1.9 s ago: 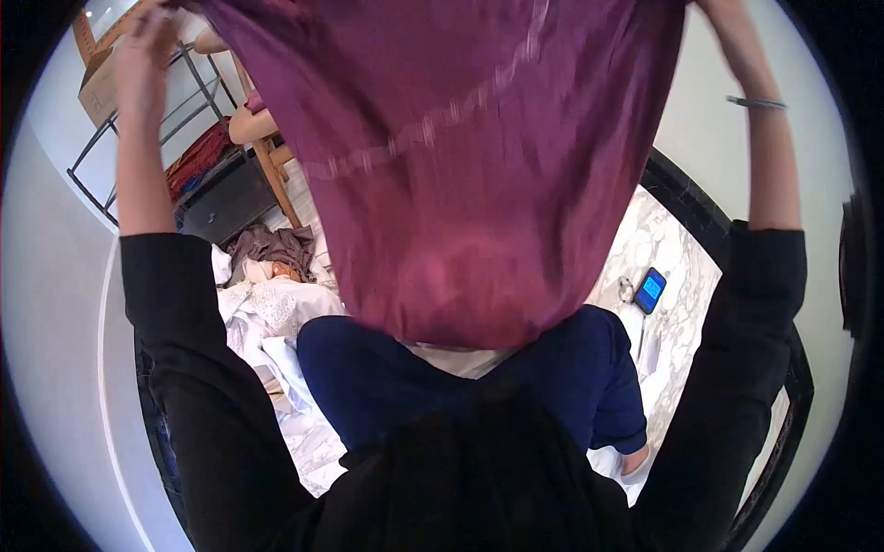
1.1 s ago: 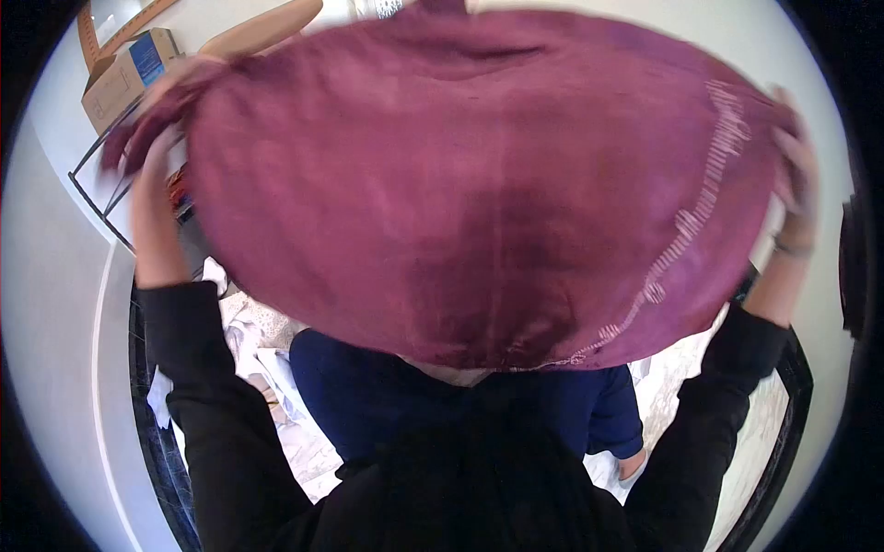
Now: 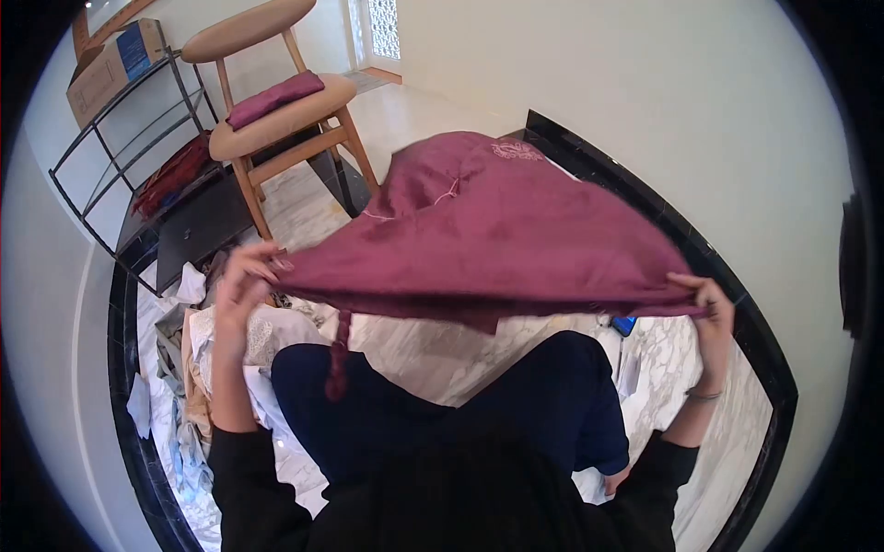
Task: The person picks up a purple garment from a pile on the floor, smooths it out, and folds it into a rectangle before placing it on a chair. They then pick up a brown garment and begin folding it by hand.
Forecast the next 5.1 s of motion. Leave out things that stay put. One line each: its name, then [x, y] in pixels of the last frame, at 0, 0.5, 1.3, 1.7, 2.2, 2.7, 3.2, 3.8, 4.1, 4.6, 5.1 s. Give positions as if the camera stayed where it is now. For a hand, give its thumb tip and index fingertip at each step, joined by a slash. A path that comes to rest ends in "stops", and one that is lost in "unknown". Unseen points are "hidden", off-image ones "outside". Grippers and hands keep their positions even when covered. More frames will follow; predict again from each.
purple embroidered satin garment: [483, 241] [477, 271] [489, 284] [489, 318] [479, 310] [484, 303] [476, 233] [465, 296] [466, 299] [466, 298] [464, 290]
left hand: [270, 285]/[270, 282] [346, 354]/[348, 346] [273, 315]/[273, 309] [213, 366]/[231, 366] [325, 258]/[325, 255] [251, 374]/[266, 404] [469, 287]/[472, 281] [457, 279]/[468, 257] [451, 271]/[462, 251] [454, 264]/[453, 252] [449, 254]/[451, 243]
right hand: [686, 307]/[706, 309] [596, 338]/[604, 335] [711, 340]/[721, 341] [738, 401]/[740, 381] [665, 296]/[671, 287] [718, 337]/[721, 324] [514, 277]/[522, 259] [455, 275]/[461, 226] [454, 269]/[451, 227] [456, 251]/[458, 224] [460, 261]/[463, 234]

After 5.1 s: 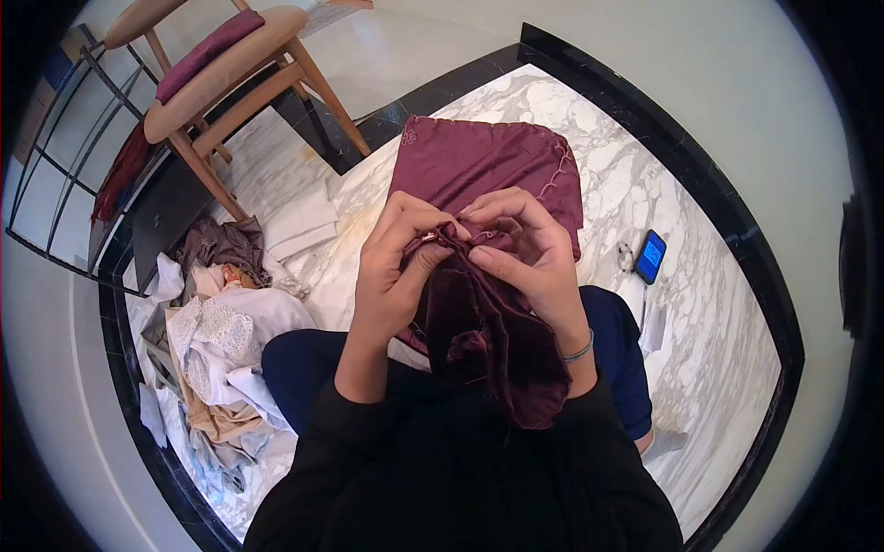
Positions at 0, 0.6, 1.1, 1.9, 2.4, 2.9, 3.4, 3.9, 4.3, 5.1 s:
purple embroidered satin garment: [483, 304] [481, 285] [485, 307] [501, 289] [490, 234] [492, 231] [498, 234] [496, 252] [500, 240] [500, 256]
left hand: [457, 247]/[457, 227] [437, 236]/[443, 209] [135, 387]/[130, 365] [344, 167]/[345, 164] [429, 163]/[415, 141] [426, 251]/[409, 225] [399, 282]/[393, 281] [405, 326]/[393, 331] [411, 284]/[416, 278] [411, 344]/[417, 331]
right hand: [475, 258]/[476, 211] [487, 250]/[498, 238] [796, 349]/[802, 330] [675, 238]/[681, 237] [576, 183]/[588, 156] [581, 241]/[597, 223] [609, 271]/[614, 269] [607, 316]/[618, 307] [607, 294]/[618, 289] [608, 346]/[607, 328]

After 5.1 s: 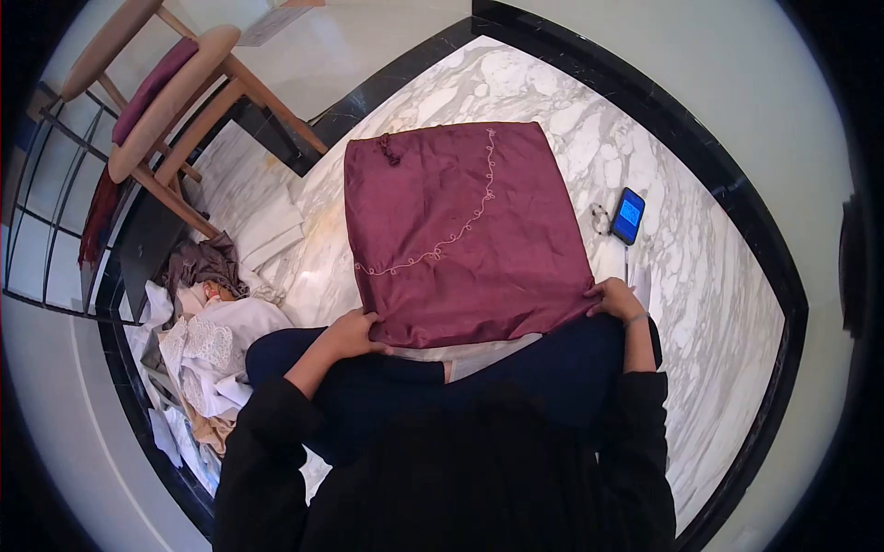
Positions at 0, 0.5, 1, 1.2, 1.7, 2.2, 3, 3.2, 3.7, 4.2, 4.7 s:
purple embroidered satin garment: [466, 235] [460, 223] [452, 250] [449, 240] [441, 225] stops
left hand: [379, 335]/[384, 321] [353, 303]/[360, 295] [336, 289]/[341, 287] [324, 250]/[329, 248] [335, 195]/[316, 189] [407, 230]/[396, 209] [423, 266]/[412, 242] [375, 269]/[355, 254] [391, 259]/[374, 236] [378, 266]/[358, 250] [431, 270]/[420, 247]
right hand: [589, 314]/[586, 296] [600, 256]/[595, 252] [589, 252]/[583, 247] [581, 210]/[577, 207] [531, 167]/[544, 153] [454, 218]/[460, 190] [425, 263]/[433, 231] [461, 245]/[470, 217] [514, 232]/[530, 212] [530, 234]/[559, 223] [547, 231]/[549, 233]

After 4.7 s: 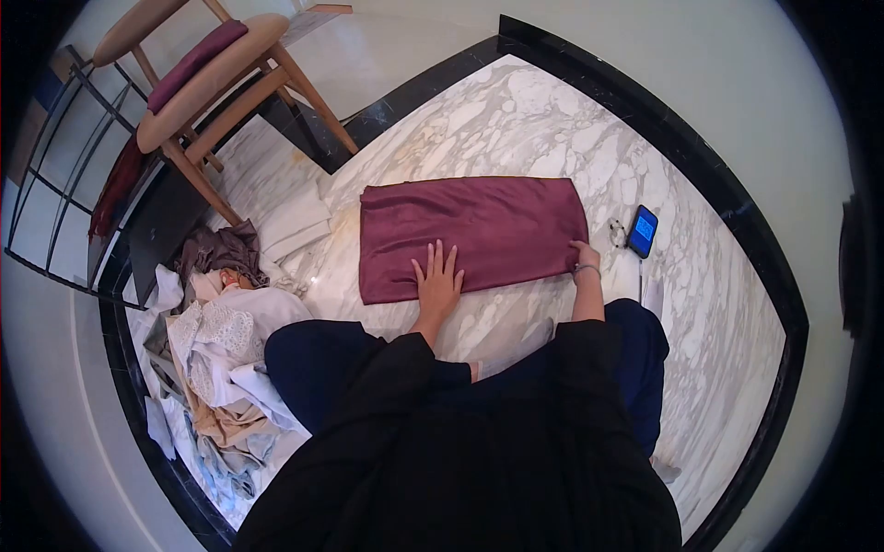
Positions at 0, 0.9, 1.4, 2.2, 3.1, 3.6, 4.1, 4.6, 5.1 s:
purple embroidered satin garment: [470, 235] [436, 239] [432, 238] [449, 245] [452, 245] [452, 250] [448, 224] [462, 235] [464, 229]
left hand: [460, 270]/[451, 247] [386, 243]/[385, 244] [371, 253]/[356, 249] [409, 257]/[391, 242] [456, 256]/[442, 227] [414, 260]/[393, 260] [398, 217]/[399, 213] [421, 251]/[415, 249] [418, 242]/[414, 242]
right hand: [570, 240]/[571, 243] [392, 281]/[392, 257] [416, 287]/[417, 257] [466, 248]/[474, 233] [493, 258]/[521, 238] [502, 240]/[515, 244] [504, 194]/[497, 196] [512, 242]/[513, 245] [521, 237]/[521, 242]

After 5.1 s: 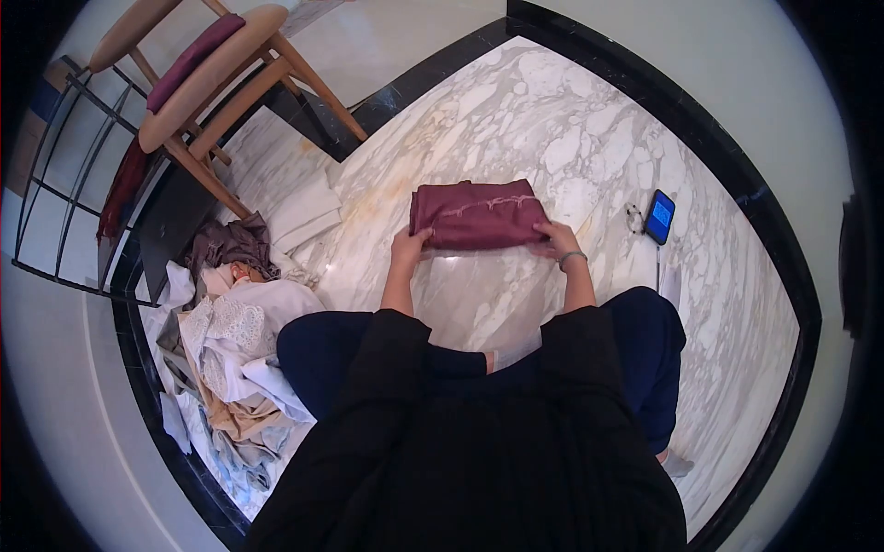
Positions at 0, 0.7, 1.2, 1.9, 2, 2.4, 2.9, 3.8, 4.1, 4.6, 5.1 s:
purple embroidered satin garment: [478, 215] [487, 222] [421, 214] [172, 48] [185, 57] stops
brown satin garment: [233, 243] [233, 243] [233, 243] [233, 243] [233, 243] [233, 243] [233, 243] [241, 234] [337, 222] [505, 245] [493, 253]
left hand: [430, 229]/[427, 229] [455, 234]/[446, 233] [381, 240]/[383, 233] [132, 93]/[135, 92] [140, 103]/[140, 102] [156, 134]/[149, 136] [290, 277]/[269, 262] [239, 254]/[229, 258] [393, 224]/[388, 225] [454, 285]/[467, 277] [491, 286]/[499, 267]
right hand: [537, 223]/[537, 228] [506, 248]/[501, 283] [459, 206]/[447, 198] [188, 32]/[189, 33] [204, 37]/[203, 39] [245, 42]/[245, 48] [464, 293]/[454, 295] [465, 291]/[455, 295] [463, 257]/[452, 257] [500, 248]/[485, 247] [479, 296]/[476, 300]

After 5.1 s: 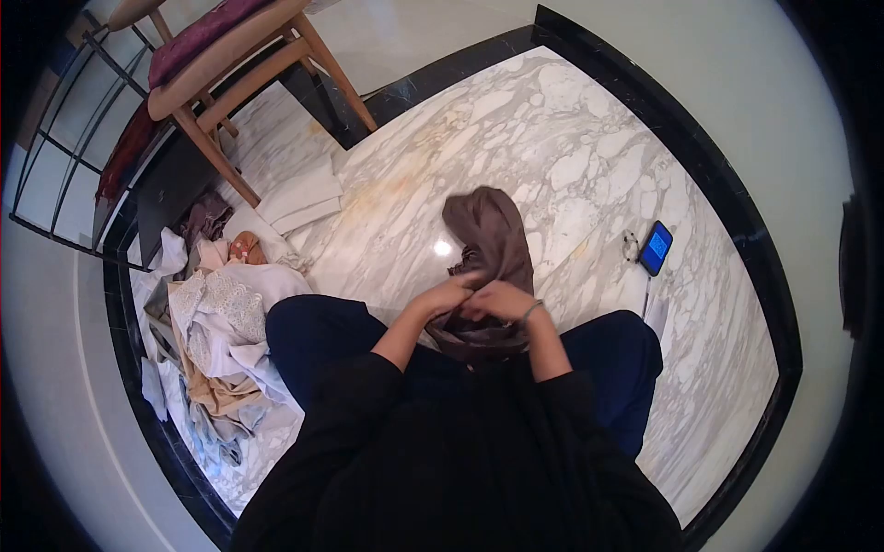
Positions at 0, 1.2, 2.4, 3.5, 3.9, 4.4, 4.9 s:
brown satin garment: [486, 265] [465, 281] [463, 282] [465, 285] [494, 272] [501, 226] outside
left hand: [481, 296]/[490, 278] [463, 247]/[451, 228] [452, 241]/[449, 235] [437, 248]/[447, 245] [390, 256]/[399, 237] [308, 68]/[341, 57] unknown
right hand: [467, 306]/[464, 308] [494, 269]/[485, 242] [473, 266]/[475, 262] [496, 258]/[495, 244] [608, 257]/[603, 223] [613, 128]/[595, 117] unknown

